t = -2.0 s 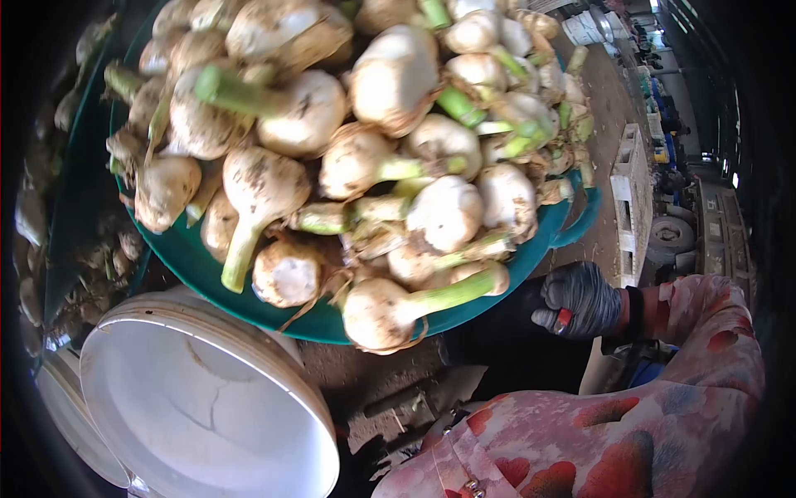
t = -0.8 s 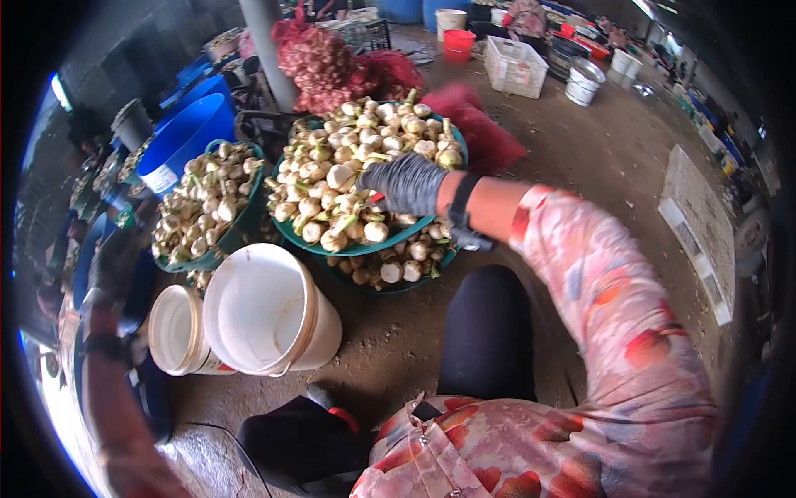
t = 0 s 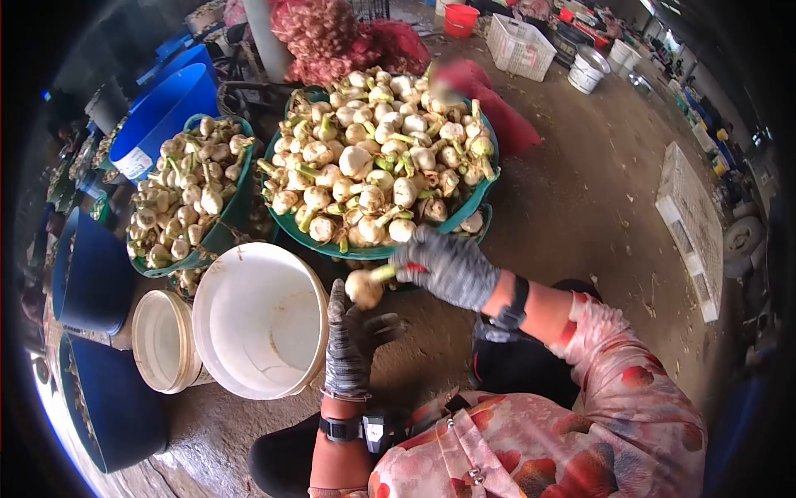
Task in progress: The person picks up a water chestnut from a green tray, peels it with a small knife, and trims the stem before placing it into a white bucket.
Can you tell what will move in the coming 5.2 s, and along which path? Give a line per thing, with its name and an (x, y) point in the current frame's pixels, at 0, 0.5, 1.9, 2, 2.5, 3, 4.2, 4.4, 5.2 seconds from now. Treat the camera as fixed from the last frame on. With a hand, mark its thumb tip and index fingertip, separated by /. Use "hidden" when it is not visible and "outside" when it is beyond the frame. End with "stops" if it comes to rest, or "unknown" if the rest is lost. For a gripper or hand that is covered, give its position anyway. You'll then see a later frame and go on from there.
small red-handled knife: (412, 268) hidden hidden hidden hidden (416, 322) (426, 319) (419, 341) (421, 353)
white bulb with long green stem: (363, 289) (362, 343) (373, 341) (376, 343) (384, 347) (391, 358) (396, 317) (406, 320) (409, 316)
left hand: (335, 298)/(353, 281) (341, 326)/(362, 318) (361, 338)/(378, 322) (363, 334)/(380, 321) (366, 337)/(391, 328) (411, 367)/(393, 336) (385, 334)/(374, 320) (391, 336)/(388, 326) (392, 337)/(383, 328)
right hand: (404, 275)/(397, 261) (400, 337)/(393, 328) (407, 341)/(393, 317) (410, 344)/(400, 324) (415, 340)/(407, 329) (403, 338)/(412, 334) (401, 331)/(400, 314) (400, 347)/(398, 331) (399, 358)/(398, 346)

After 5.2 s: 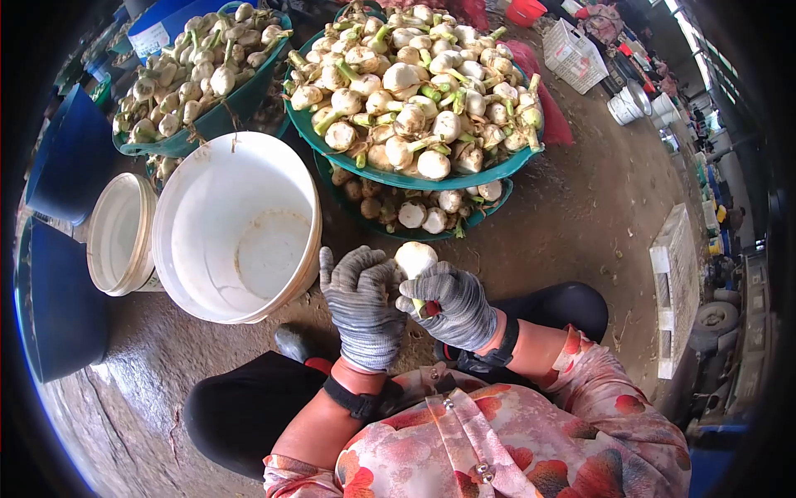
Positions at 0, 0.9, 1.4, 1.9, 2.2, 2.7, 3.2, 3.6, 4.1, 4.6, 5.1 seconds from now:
small red-handled knife: (429, 308) (453, 296) (464, 263) (493, 236) (451, 240) (465, 142) (439, 157) (452, 251) (446, 265) (441, 276) (440, 268)
white bulb with long green stem: (414, 261) (406, 277) (407, 270) (439, 259) (323, 248) hidden hidden hidden hidden hidden hidden
white bulb with thin green stem: (398, 152) (398, 152) (398, 152) (398, 152) (398, 152) (398, 152) (389, 165) (380, 260) (385, 288) (397, 289) (391, 303)
left hand: (395, 280)/(391, 265) (356, 259)/(351, 256) (373, 262)/(375, 256) (410, 304)/(393, 255) (311, 239)/(327, 224) (225, 224)/(251, 217) (340, 179)/(353, 172) (376, 241)/(392, 230) (402, 277)/(399, 267) (423, 284)/(416, 268) (421, 319)/(422, 280)
right hand: (398, 307)/(406, 291) (416, 294)/(429, 282) (433, 276)/(435, 262) (473, 266)/(467, 253) (426, 262)/(416, 247) (449, 150)/(456, 135) (428, 163)/(433, 149) (433, 255)/(437, 236) (436, 307)/(431, 292) (427, 290)/(432, 274) (426, 284)/(433, 279)

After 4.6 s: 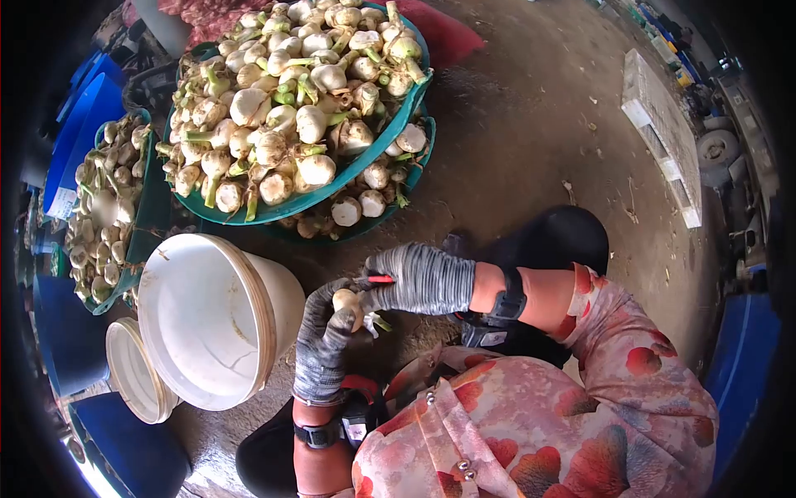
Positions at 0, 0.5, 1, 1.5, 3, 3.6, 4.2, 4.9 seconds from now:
small red-handled knife: (376, 280) (368, 276) (371, 278) (374, 281) (425, 228) (392, 331) (402, 330) (375, 339)
white bulb with thin green stem: (347, 309) (347, 327) (278, 320) (320, 303) (365, 241) (349, 292) (354, 297) (319, 307)
left hand: (349, 310)/(346, 287) (369, 339)/(348, 305) (268, 348)/(266, 296) (294, 314)/(317, 278) (358, 325)/(341, 302) (317, 307)/(309, 302) (325, 312)/(318, 308) (293, 325)/(309, 278)
right hand: (366, 305)/(369, 281) (359, 302)/(369, 288) (363, 322)/(368, 311) (346, 305)/(353, 288) (383, 237)/(386, 221) (362, 334)/(347, 324) (369, 338)/(357, 329) (350, 342)/(323, 330)

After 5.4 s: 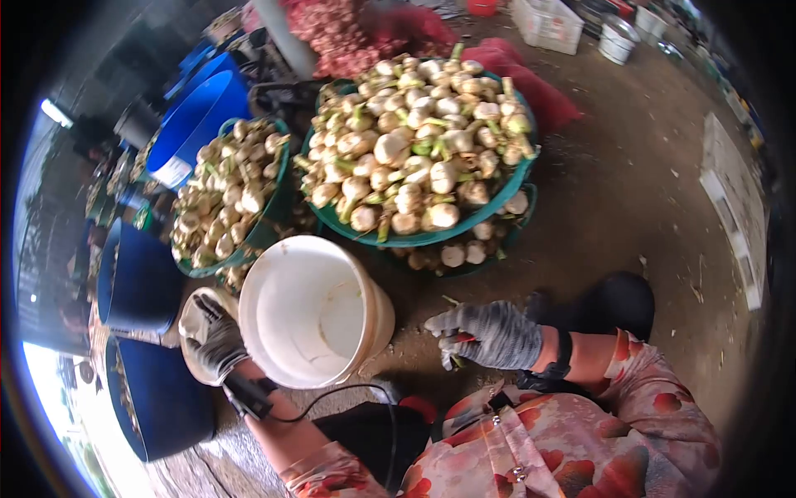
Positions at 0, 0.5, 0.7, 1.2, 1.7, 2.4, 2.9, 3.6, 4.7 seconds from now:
small red-handled knife: (461, 337) (473, 322) (484, 289) hidden hidden (470, 311) (462, 326) (475, 289) hidden
brown-skinned white bulb with stem: (409, 197) (403, 181) (381, 213) (428, 341) (426, 348) (439, 350) (441, 345) (411, 329) (436, 331)
left hand: (219, 297)/(210, 295) (419, 202)/(417, 175) (404, 212)/(385, 191) (430, 330)/(428, 313) (426, 351)/(424, 319) (435, 327)/(440, 317) (454, 354)/(443, 312) (380, 318)/(428, 307) (429, 316)/(437, 311)
right hand: (448, 344)/(432, 324) (467, 329)/(457, 307) (485, 299)/(475, 283) (467, 346)/(451, 328) (468, 318)/(461, 310) (461, 332)/(463, 312) (453, 335)/(465, 323) (461, 313)/(464, 296) (466, 340)/(456, 325)

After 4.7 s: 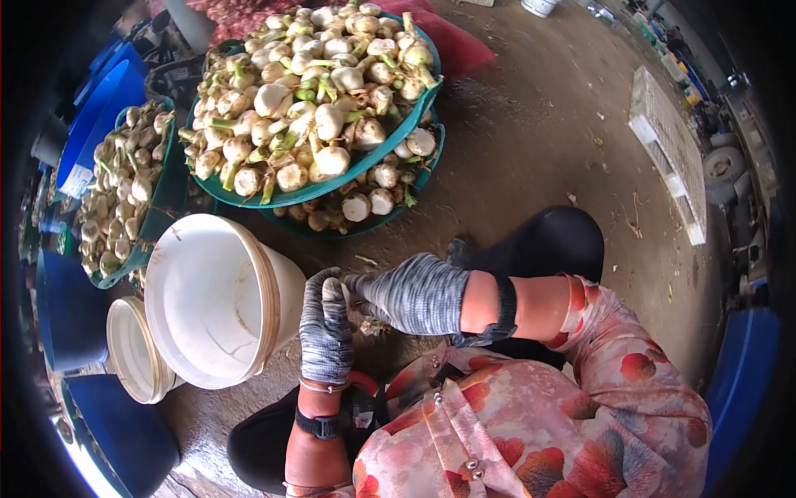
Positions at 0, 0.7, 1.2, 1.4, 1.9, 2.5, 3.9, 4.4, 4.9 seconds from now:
small red-handled knife: hidden hidden (379, 283) (378, 268) (360, 323) (385, 289) (412, 334) (415, 264) (390, 256)
brown-skinned white bulb with stem: (341, 296) (355, 300) (356, 303) (363, 315) (347, 308) (342, 307) (354, 306) (348, 283) (336, 300)
left hand: (325, 280)/(338, 272) (356, 290)/(354, 278) (351, 294)/(354, 274) (371, 315)/(363, 279) (360, 315)/(330, 281) (319, 291)/(345, 281) (330, 290)/(317, 266) (315, 283)/(351, 268) (283, 291)/(290, 283)
right hand: (376, 302)/(362, 286) (393, 310)/(392, 301) (371, 305)/(376, 285) (372, 292)/(375, 282) (367, 339)/(362, 333) (357, 313)/(348, 282) (388, 334)/(371, 326) (381, 278)/(378, 264) (356, 291)/(358, 275)

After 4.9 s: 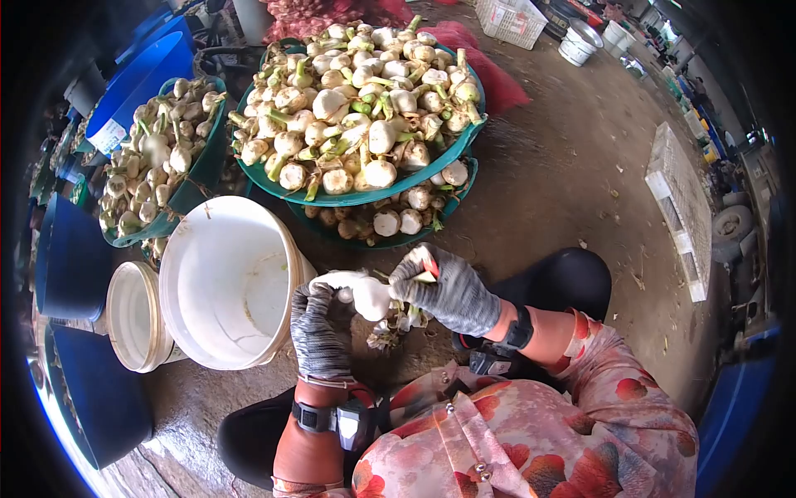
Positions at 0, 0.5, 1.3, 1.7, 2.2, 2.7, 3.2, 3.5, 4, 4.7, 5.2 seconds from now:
small red-handled knife: (429, 265) (420, 285) (418, 271) hidden hidden hidden (401, 271) (404, 295) (397, 327) (425, 252) (452, 251)
round white bulb with green stem: (379, 173) (379, 173) (382, 173) (343, 257) (363, 316) (360, 314) (374, 309) (376, 308) (350, 295) (374, 277) (384, 265)
left hand: (321, 282)/(327, 276) (367, 303)/(357, 262) (402, 178)/(370, 156) (336, 227)/(355, 231) (350, 289)/(363, 284) (375, 313)/(363, 280) (383, 314)/(374, 284) (392, 321)/(380, 286) (377, 314)/(352, 267) (335, 288)/(353, 281) (320, 281)/(319, 273)
right hand: (394, 292)/(397, 279) (386, 307)/(388, 283) (405, 280)/(400, 263) (422, 255)/(416, 239) (407, 316)/(399, 307) (392, 301)/(385, 289) (385, 294)/(389, 283) (395, 306)/(397, 287) (395, 345)/(397, 327) (394, 273)/(396, 254) (425, 267)/(420, 248)

